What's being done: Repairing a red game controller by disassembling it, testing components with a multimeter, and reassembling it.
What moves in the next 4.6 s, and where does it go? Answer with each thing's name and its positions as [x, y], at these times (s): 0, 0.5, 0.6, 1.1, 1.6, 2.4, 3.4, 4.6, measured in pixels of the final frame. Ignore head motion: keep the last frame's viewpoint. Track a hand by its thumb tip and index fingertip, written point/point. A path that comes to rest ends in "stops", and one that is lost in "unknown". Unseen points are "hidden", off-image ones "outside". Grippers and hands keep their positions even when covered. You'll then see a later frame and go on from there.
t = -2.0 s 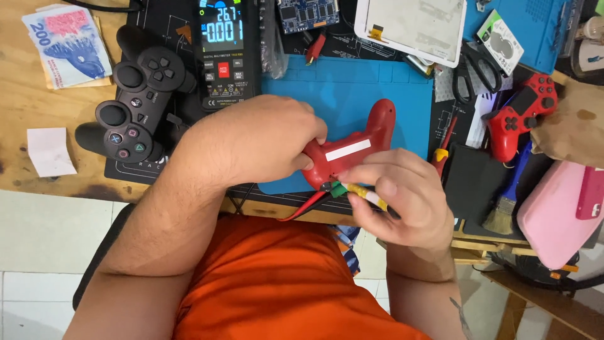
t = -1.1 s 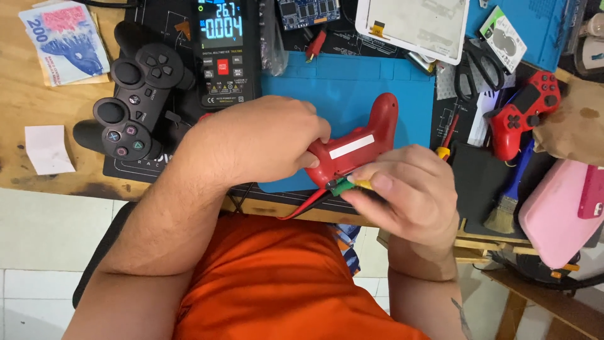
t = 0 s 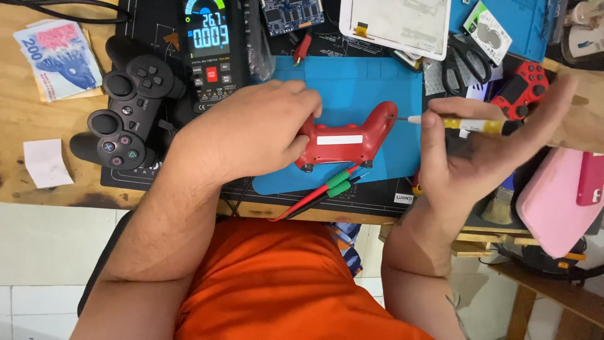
red game controller: [340, 142] [340, 138] [340, 136] [342, 121] [366, 101] [392, 109] [401, 138] [386, 95]
yellow and white precision screwdriver: [457, 124] [439, 133] [440, 132] [474, 122] [521, 137] [456, 133] [481, 151] [455, 131]
left hand: [301, 140]/[309, 124] [303, 131]/[318, 113] [305, 121]/[316, 123] [342, 179]/[324, 92] [346, 132]/[331, 112] [385, 129]/[367, 95] [389, 157]/[378, 115] [377, 84]/[353, 80]
right hand: [430, 110]/[560, 93] [414, 123]/[522, 95] [420, 122]/[521, 94] [458, 106]/[553, 89] [483, 109]/[551, 81] [411, 128]/[435, 102] [412, 158]/[450, 120] [419, 136]/[457, 71]

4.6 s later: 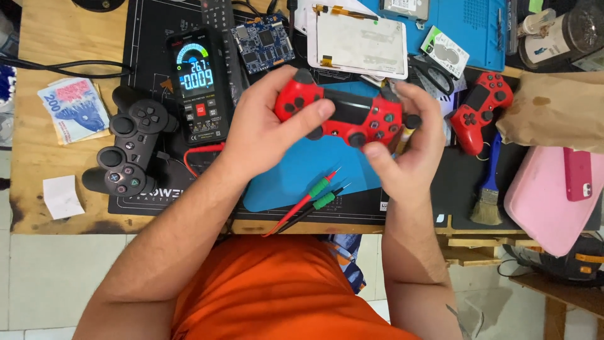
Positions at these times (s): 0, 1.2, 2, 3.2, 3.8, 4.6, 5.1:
red game controller: [342, 113] [345, 108] [348, 119] [363, 120] [361, 119] [354, 112] [349, 107]
yellow and white precision screwdriver: [404, 138] [405, 138] [411, 146] [421, 151] [419, 151] [413, 146] [407, 136]
left hand: [329, 105]/[314, 104] [310, 91]/[320, 66] [319, 126]/[318, 63] [336, 134]/[342, 85] [336, 132]/[337, 90] [328, 117]/[323, 69] [322, 102]/[314, 46]
right hand: [372, 145]/[400, 88] [355, 144]/[400, 85] [348, 155]/[402, 97] [362, 138]/[421, 108] [364, 139]/[420, 105] [350, 144]/[414, 90] [352, 142]/[403, 92]

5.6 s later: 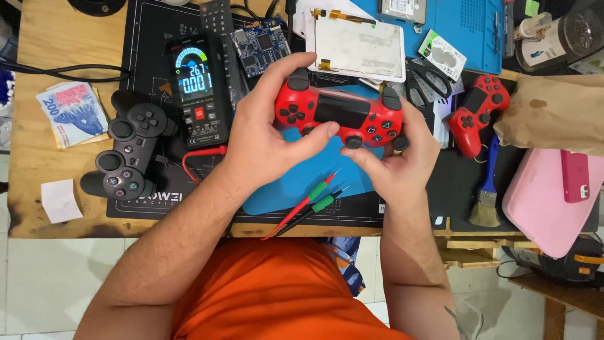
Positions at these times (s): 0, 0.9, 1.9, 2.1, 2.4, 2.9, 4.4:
left hand: [333, 125]/[313, 60] [326, 121]/[311, 58] [329, 134]/[313, 56] [330, 125]/[315, 56] [316, 128]/[313, 57] [328, 120]/[314, 56] [317, 129]/[315, 56]
right hand: [343, 151]/[391, 96] [345, 147]/[390, 95] [350, 142]/[398, 91] [351, 142]/[399, 89] [349, 142]/[396, 89] [350, 142]/[399, 89] [384, 133]/[399, 90]

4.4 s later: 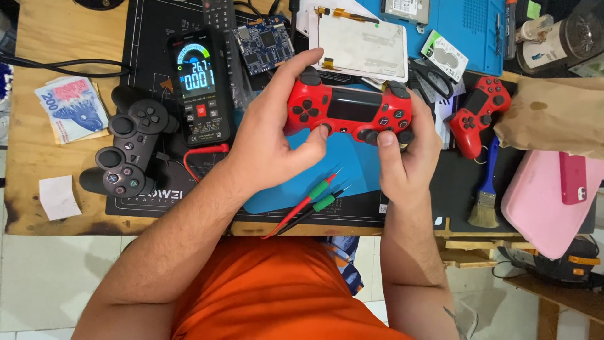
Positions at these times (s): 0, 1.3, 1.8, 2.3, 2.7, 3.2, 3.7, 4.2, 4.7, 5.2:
left hand: [322, 129]/[320, 55] [325, 126]/[320, 56] [320, 113]/[316, 52] [342, 133]/[320, 53] [330, 133]/[321, 56] [326, 122]/[318, 55] [328, 114]/[318, 55] [339, 134]/[321, 57] [325, 132]/[322, 57] [333, 138]/[326, 61]
right hand: [388, 134]/[403, 91] [387, 130]/[396, 92] [367, 142]/[395, 91] [358, 142]/[396, 91] [366, 138]/[395, 91] [369, 135]/[393, 89] [368, 140]/[395, 90] [356, 143]/[394, 89] stops

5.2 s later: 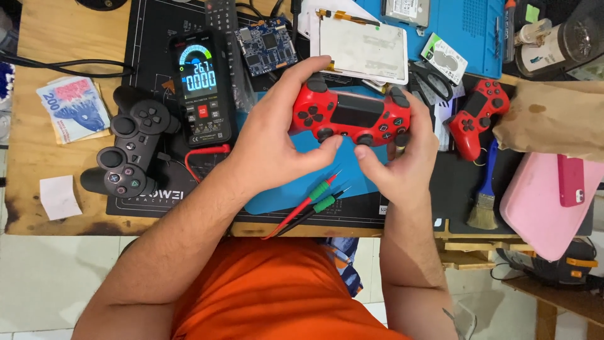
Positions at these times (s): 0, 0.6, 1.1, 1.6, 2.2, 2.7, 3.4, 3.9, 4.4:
red game controller: [352, 114] [348, 119] [348, 133] [348, 130] [347, 120] [345, 116] stops
yellow and white precision screwdriver: [401, 143] [444, 165] [422, 160] [419, 160] [400, 162] [384, 162] [379, 170] [379, 171] [389, 161]
left hand: [335, 139]/[329, 63] [339, 127]/[334, 71] [334, 146]/[342, 86] [335, 143]/[341, 84] [336, 126]/[345, 84] [333, 123]/[338, 80] [332, 122]/[336, 78] [329, 120]/[334, 76] [327, 119]/[330, 79]
right hand: [358, 144]/[396, 92] [513, 176]/[490, 144] [407, 151]/[427, 157] [398, 149]/[420, 157] [377, 146]/[399, 160] [362, 148]/[382, 165] [358, 155]/[376, 170] [356, 153]/[375, 171] [366, 142]/[385, 162]

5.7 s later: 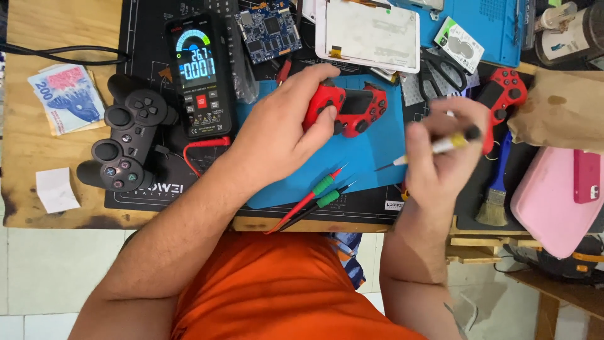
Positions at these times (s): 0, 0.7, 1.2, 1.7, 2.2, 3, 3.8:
red game controller: [345, 107] [321, 62] [325, 68] [325, 69] [331, 109] stops
yellow and white precision screwdriver: [429, 150] [364, 174] [373, 165] [385, 155] hidden hidden hidden
red multimeter probe with green grip: [319, 189] [319, 189] [316, 191] [369, 131] [372, 141] stops
left hand: [331, 111]/[335, 73] [283, 62]/[284, 25] [288, 66]/[291, 30] [293, 68]/[293, 32] [324, 87]/[328, 75] [323, 89]/[326, 75] [329, 94]/[332, 77]
right hand: [416, 122]/[434, 110] [347, 156]/[349, 145] [323, 190]/[320, 184] [359, 142]/[375, 133] [366, 144]/[367, 131] [364, 143]/[364, 133] [362, 142]/[363, 135]

